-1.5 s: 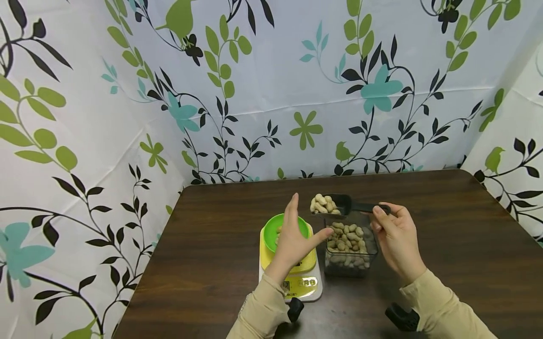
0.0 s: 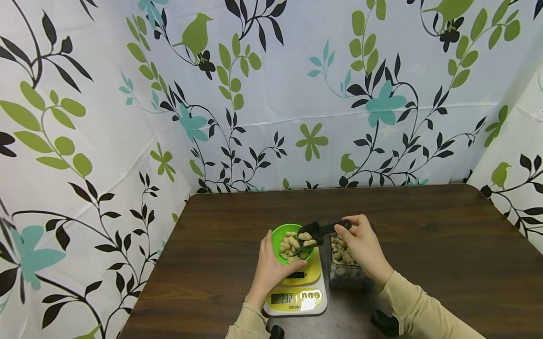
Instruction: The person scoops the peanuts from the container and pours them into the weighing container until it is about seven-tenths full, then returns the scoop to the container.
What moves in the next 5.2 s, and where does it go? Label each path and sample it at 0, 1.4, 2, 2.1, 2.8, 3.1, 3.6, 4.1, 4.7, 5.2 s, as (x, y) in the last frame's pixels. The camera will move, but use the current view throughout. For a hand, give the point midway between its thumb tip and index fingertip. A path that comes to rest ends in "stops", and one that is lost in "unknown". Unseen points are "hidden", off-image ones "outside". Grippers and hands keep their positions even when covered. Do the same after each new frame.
black plastic scoop: (320, 231) (331, 216) (367, 217) (369, 220) (364, 237) (364, 238) (364, 240) (365, 243) stops
left hand: (283, 243) (290, 228) (324, 229) (328, 231) unknown
right hand: (335, 221) (348, 206) (380, 198) (380, 201) (369, 216) (368, 219) (368, 224) (369, 229) (370, 234) (367, 239)

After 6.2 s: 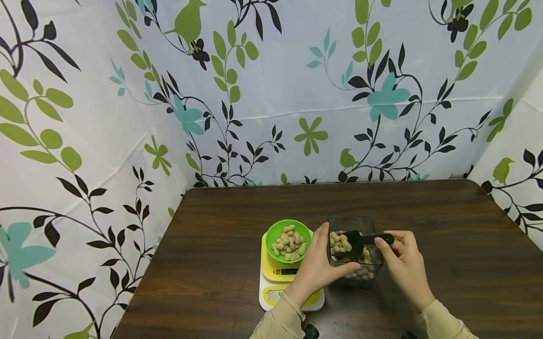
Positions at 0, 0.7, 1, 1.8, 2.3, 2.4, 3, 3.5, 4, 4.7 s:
black plastic scoop: (361, 242) (359, 243) (359, 244) (362, 241) (367, 240) (369, 241) (373, 239) (374, 236) (377, 232) (362, 214)
scoopful of peanuts: (340, 244) (340, 245) (339, 245) (342, 245) (344, 243) (345, 243) (347, 239) (348, 235) (351, 230) (335, 214)
right hand: (376, 236) (372, 238) (371, 239) (382, 232) (392, 234) (395, 235) (400, 236) (399, 234) (400, 231) (386, 210)

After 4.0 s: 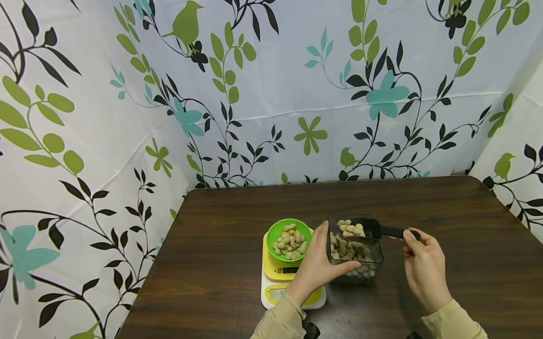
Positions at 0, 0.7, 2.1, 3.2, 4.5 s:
black plastic scoop: (377, 230) (361, 212) (317, 220) (321, 215) (359, 233)
scoopful of peanuts: (351, 229) (334, 212) (297, 233) (289, 241) (289, 241)
right hand: (400, 228) (385, 208) (330, 208) (338, 202) (375, 224)

